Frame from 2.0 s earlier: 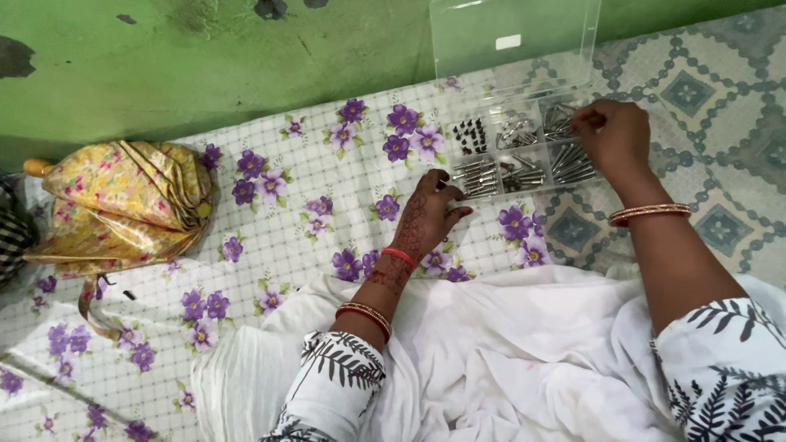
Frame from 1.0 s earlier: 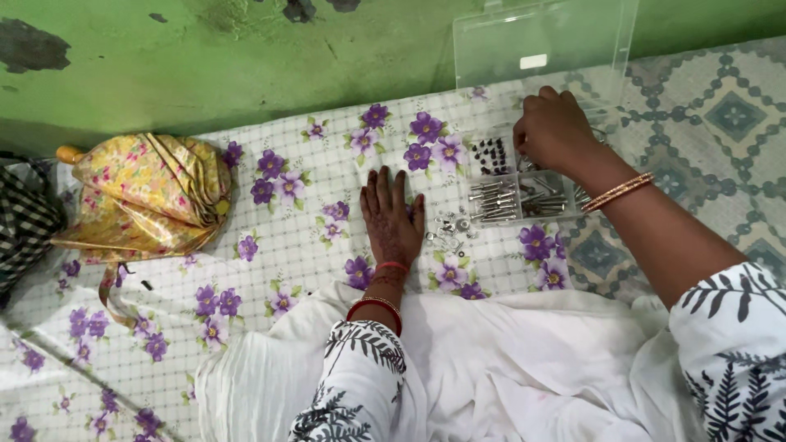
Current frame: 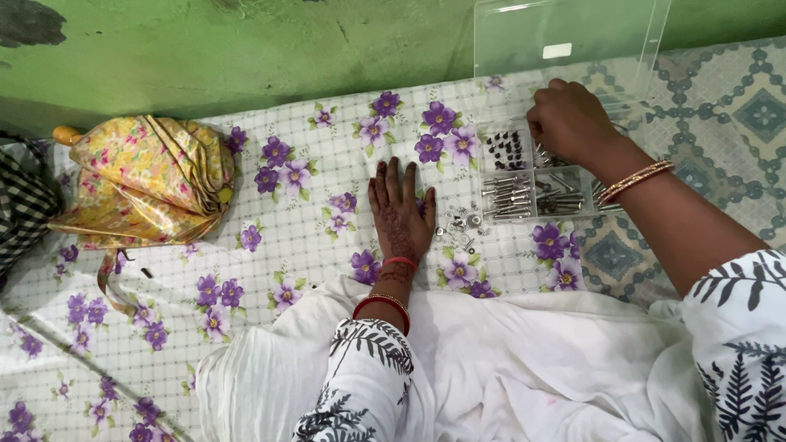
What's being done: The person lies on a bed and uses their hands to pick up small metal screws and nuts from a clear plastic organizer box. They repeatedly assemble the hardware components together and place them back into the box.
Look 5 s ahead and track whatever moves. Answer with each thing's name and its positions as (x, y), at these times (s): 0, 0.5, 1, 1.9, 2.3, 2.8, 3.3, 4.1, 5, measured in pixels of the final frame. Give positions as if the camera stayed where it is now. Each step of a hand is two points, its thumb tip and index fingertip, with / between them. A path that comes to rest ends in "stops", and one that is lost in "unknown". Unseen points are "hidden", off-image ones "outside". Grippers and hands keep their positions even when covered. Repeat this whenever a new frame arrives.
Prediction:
right hand: (544, 134)/(546, 137) (562, 127)/(566, 121) (570, 153)/(568, 151) (545, 135)/(546, 128) (543, 140)/(544, 132) (570, 123)/(580, 122) (562, 147)/(561, 142) (564, 144)/(572, 145) (575, 132)/(574, 133)

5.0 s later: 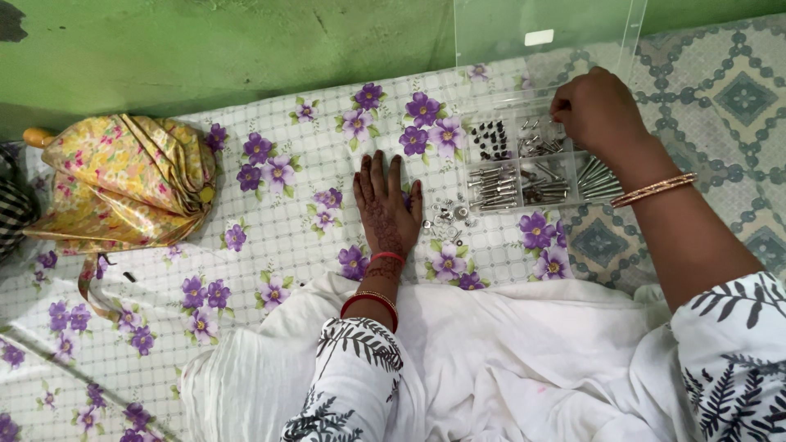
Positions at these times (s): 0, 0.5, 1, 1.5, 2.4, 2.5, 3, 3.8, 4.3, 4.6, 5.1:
left hand: (415, 181)/(394, 156) (416, 181)/(395, 155) (423, 158)/(415, 142) (488, 167)/(491, 158) (487, 166)/(490, 159) (488, 167)/(491, 160) (490, 158)/(492, 144) (555, 56)/(551, 55) (516, 81)/(516, 78) (515, 84)/(518, 84) (513, 92)/(515, 94)
right hand: (560, 115)/(559, 116) (549, 120)/(550, 119) (549, 120)/(547, 115) (544, 130)/(540, 128) (544, 144)/(548, 137) (544, 144)/(549, 136) (565, 125)/(568, 119) (606, 86)/(640, 23) (646, 66)/(654, 35) (637, 74)/(642, 46) (627, 80)/(630, 55)

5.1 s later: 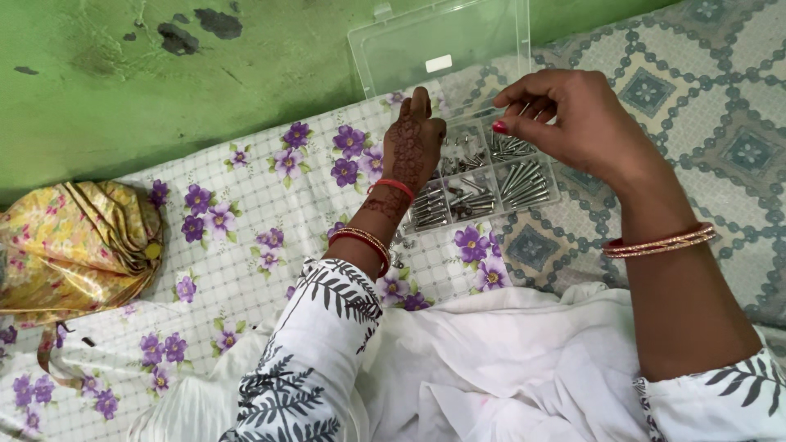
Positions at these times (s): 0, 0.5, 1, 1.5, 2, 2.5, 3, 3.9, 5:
left hand: (431, 140)/(433, 142) (444, 134)/(441, 132) (467, 154)/(467, 155) (460, 162)/(459, 160) (462, 155)/(459, 154) (462, 145)/(461, 142) (468, 127)/(467, 121) (460, 129)/(461, 128) (406, 222)/(402, 218)
right hand: (500, 124)/(501, 103) (501, 128)/(502, 106) (504, 130)/(501, 110) (504, 132)/(499, 114) (504, 136)/(496, 113) (499, 131)/(495, 113) (506, 131)/(501, 110) (499, 130)/(498, 115) (493, 163)/(466, 150)

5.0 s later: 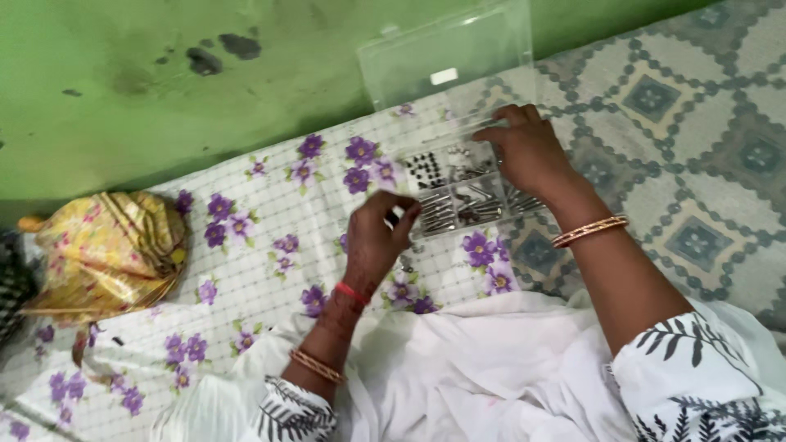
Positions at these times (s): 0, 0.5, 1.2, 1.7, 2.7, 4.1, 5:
clear plastic organizer box: (472, 179) (466, 186) (466, 189) (466, 190) (463, 194) (467, 205) (467, 205)
left hand: (417, 210)/(413, 206) (427, 220)/(427, 212) (429, 225)/(427, 220) (428, 227)/(427, 219) (435, 243)/(430, 236) (425, 262)/(429, 260) (427, 263)/(430, 260)
right hand: (505, 153)/(477, 140) (510, 174)/(474, 155) (512, 178)/(471, 162) (513, 183)/(478, 166) (480, 180)/(481, 177) (467, 164)/(471, 157) (472, 168)/(470, 166)

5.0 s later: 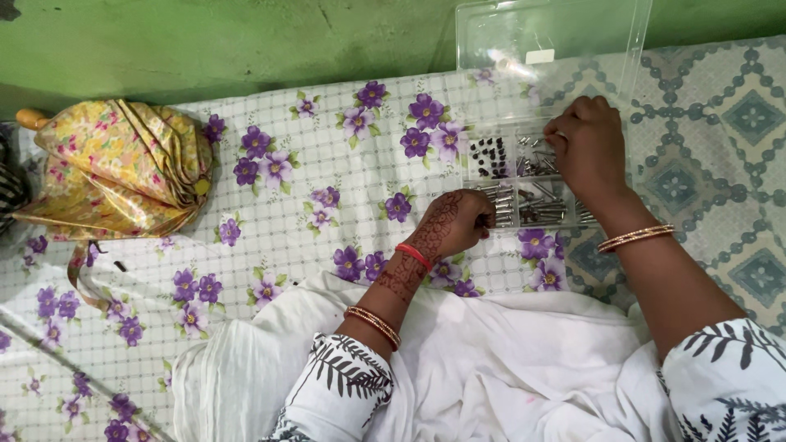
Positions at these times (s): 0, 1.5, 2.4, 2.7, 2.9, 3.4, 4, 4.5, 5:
small silver screw: hidden hidden (555, 122) (555, 121) (555, 120) (549, 137) hidden hidden hidden
right hand: (551, 138)/(550, 136) (552, 154)/(559, 157) (561, 133)/(559, 124) (557, 140)/(561, 128) (561, 136)/(563, 128) (557, 135)/(559, 127) (553, 140)/(559, 126) (547, 151)/(556, 146) (536, 161)/(546, 157)

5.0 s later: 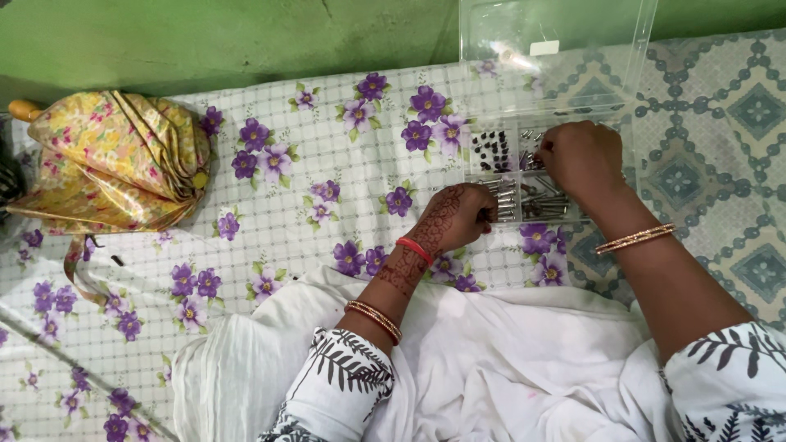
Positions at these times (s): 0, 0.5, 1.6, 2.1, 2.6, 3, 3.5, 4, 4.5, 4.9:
right hand: (538, 156)/(548, 152) (547, 154)/(547, 155) (583, 125)/(585, 112) (558, 138)/(559, 135) (555, 139)/(554, 133) (551, 144)/(549, 137) (547, 141)/(550, 135) (577, 144)/(581, 140) (554, 153)/(564, 149) (554, 151)/(563, 150)

